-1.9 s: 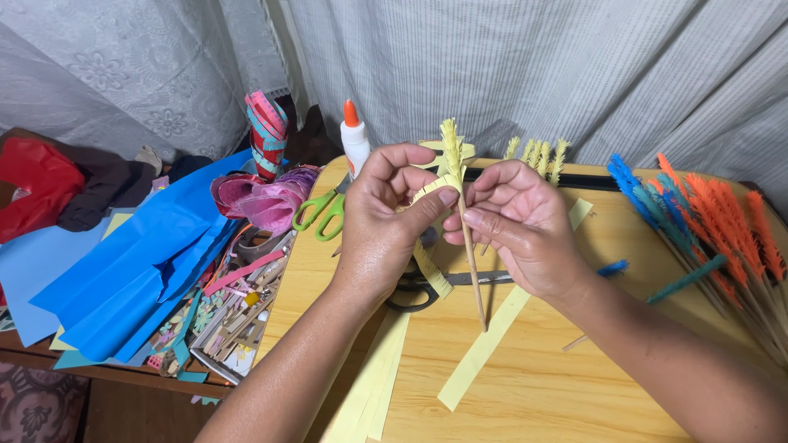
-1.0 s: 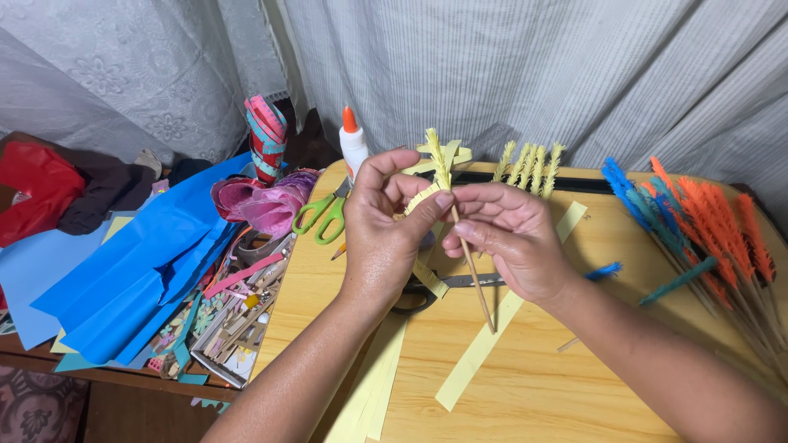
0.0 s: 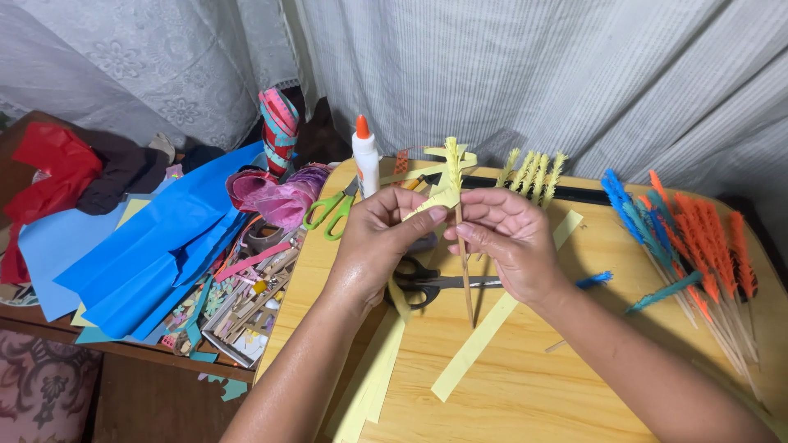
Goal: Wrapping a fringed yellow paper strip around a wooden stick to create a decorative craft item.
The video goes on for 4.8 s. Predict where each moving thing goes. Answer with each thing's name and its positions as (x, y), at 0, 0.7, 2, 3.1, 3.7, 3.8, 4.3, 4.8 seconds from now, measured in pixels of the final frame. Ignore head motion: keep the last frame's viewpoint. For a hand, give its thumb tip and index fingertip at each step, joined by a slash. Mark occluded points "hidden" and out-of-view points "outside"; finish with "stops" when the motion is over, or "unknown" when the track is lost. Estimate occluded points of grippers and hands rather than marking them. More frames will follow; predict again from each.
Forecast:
left hand: (447, 211)/(435, 206) (440, 215)/(432, 219) (459, 214)/(460, 214) (459, 215)/(457, 221) (459, 220)/(453, 220) (459, 219)/(453, 219) (446, 216)/(442, 216) (453, 216)/(446, 217)
right hand: (459, 227)/(460, 198) (459, 229)/(463, 198) (459, 230)/(459, 202) (461, 232)/(470, 211) (468, 228)/(479, 211) (469, 227)/(479, 210) (476, 221)/(480, 209) (477, 223)/(478, 216)

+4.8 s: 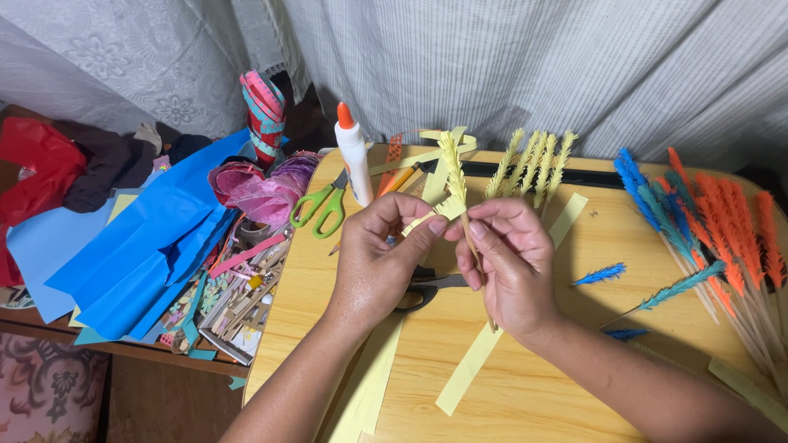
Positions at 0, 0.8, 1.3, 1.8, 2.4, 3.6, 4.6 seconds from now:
left hand: (446, 219)/(439, 219) (440, 219)/(434, 219) (446, 218)/(439, 218) (445, 218)/(440, 219) (453, 221)/(448, 222) (440, 227)/(434, 208) (427, 226)/(426, 202)
right hand: (475, 224)/(476, 215) (462, 233)/(469, 209) (463, 235)/(468, 212) (463, 234)/(468, 215) (466, 235)/(467, 220) (470, 223)/(477, 201) (477, 218)/(481, 197)

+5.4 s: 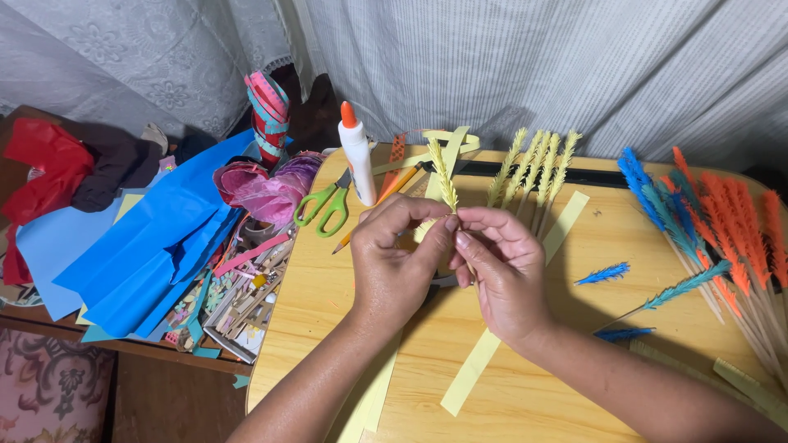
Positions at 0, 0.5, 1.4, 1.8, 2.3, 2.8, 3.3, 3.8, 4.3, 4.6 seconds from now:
wooden stick with yellow fringed tip: (458, 226) (467, 223) (479, 214) (482, 211) (480, 212) (478, 213) (475, 212) (472, 213) stops
fringed yellow paper strip: (425, 228) (438, 213) (446, 209) (445, 208) (442, 207) stops
left hand: (458, 217)/(452, 212) (450, 220)/(435, 191) (450, 224)/(439, 200) (445, 221)/(437, 206) stops
right hand: (459, 234)/(461, 211) (467, 227)/(468, 205) (478, 214)/(481, 193) (483, 212)/(484, 192) (483, 214)/(482, 194) (472, 225)/(481, 202) (473, 222)/(482, 203) (474, 220)/(483, 205) (474, 219)/(481, 211) (471, 227)/(480, 215)

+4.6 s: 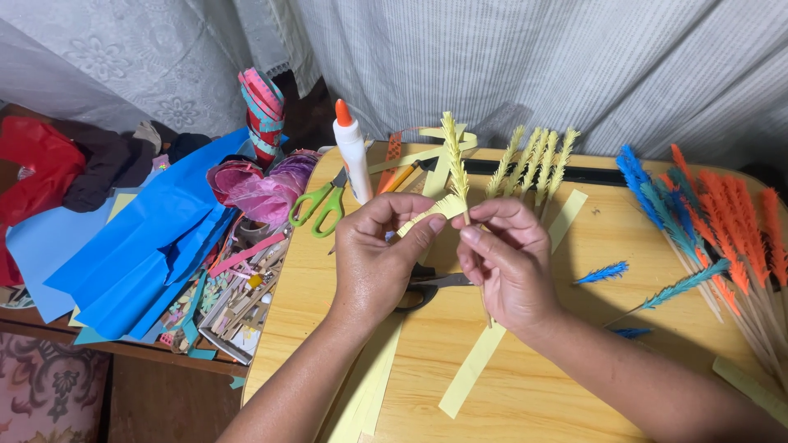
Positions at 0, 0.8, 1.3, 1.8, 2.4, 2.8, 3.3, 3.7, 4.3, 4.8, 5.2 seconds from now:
wooden stick with yellow fringed tip: (468, 218) (463, 219) (462, 220) (459, 220) (460, 222) (458, 223) (478, 203) (497, 179) (480, 191) (488, 194) (490, 195)
fringed yellow paper strip: (435, 210) (431, 214) (429, 216) (427, 215) (427, 219) (426, 219) (448, 211) (501, 243) (537, 194) (543, 199) (545, 212)
left hand: (442, 218)/(432, 204) (445, 217)/(435, 205) (445, 217)/(435, 203) (449, 217)/(438, 205) (449, 218)/(438, 205) (450, 220)/(439, 205) (382, 178)/(407, 172) (467, 238)/(465, 218) (485, 248)/(490, 253) (487, 254)/(488, 264) (489, 253)/(485, 262)
right hand: (468, 227)/(477, 215) (466, 228)/(467, 214) (466, 228)/(467, 206) (465, 228)/(463, 207) (460, 236)/(466, 219) (461, 234)/(462, 215) (484, 212)/(482, 192) (499, 198)/(506, 174) (483, 207)/(480, 200) (493, 196)/(494, 196) (494, 196)/(502, 188)

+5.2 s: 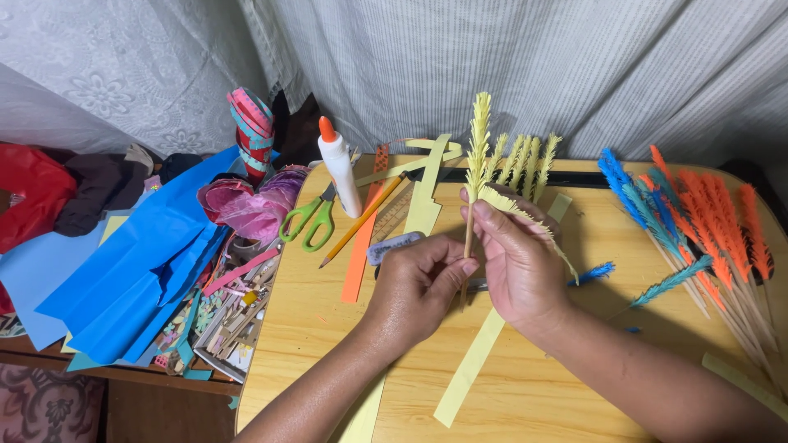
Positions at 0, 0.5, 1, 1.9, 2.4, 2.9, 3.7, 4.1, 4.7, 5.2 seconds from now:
fringed yellow paper strip: (524, 218) (524, 226) (525, 218) (520, 222) (514, 222) (500, 199) (491, 184) (499, 192) (506, 186) (484, 194)
left hand: (474, 260)/(471, 269) (477, 260)/(467, 273) (486, 271)/(492, 270) (480, 270)/(481, 267) (482, 272)/(477, 272) (479, 262)/(471, 264) (488, 268)/(487, 265) (481, 268)/(483, 257) (465, 262)/(457, 195) (475, 275)/(459, 192)
right hand: (475, 205)/(482, 196) (473, 209)/(480, 196) (477, 206)/(462, 200) (473, 211)/(482, 197) (470, 211)/(474, 196) (455, 225)/(458, 200) (478, 202)/(491, 163) (476, 201)/(480, 150) (478, 202)/(503, 146) (490, 196)/(415, 196)

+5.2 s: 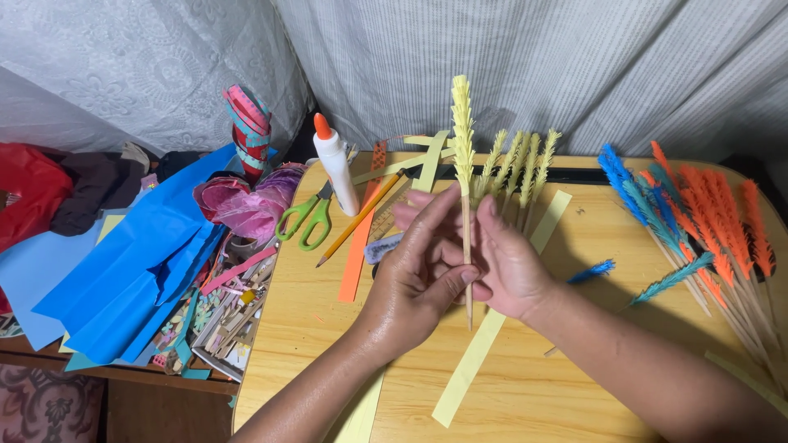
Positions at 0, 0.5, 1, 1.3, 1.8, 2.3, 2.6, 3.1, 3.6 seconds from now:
wooden stick with yellow fringed tip: (465, 201) (467, 199) (467, 191) (466, 192) (466, 194) (461, 191) (460, 193) (449, 193) (455, 196)
fringed yellow paper strip: (483, 191) (529, 193) (532, 202) (526, 204) (527, 210) (520, 222) (515, 228) (408, 244) (415, 238)
left hand: (474, 274)/(457, 190) (473, 266)/(451, 179) (467, 261)/(459, 199) (468, 261)/(470, 234) (471, 258)/(471, 253) (472, 260)/(474, 251) (473, 261)/(475, 251) (467, 249)/(459, 243) (473, 259)/(462, 271)
right hand: (489, 194)/(413, 193) (483, 190)/(464, 195) (481, 196)/(482, 218) (476, 198)/(470, 208) (472, 203)/(468, 204) (478, 205)/(466, 182) (475, 208)/(468, 194) (453, 229)/(449, 184) (464, 215)/(459, 194)

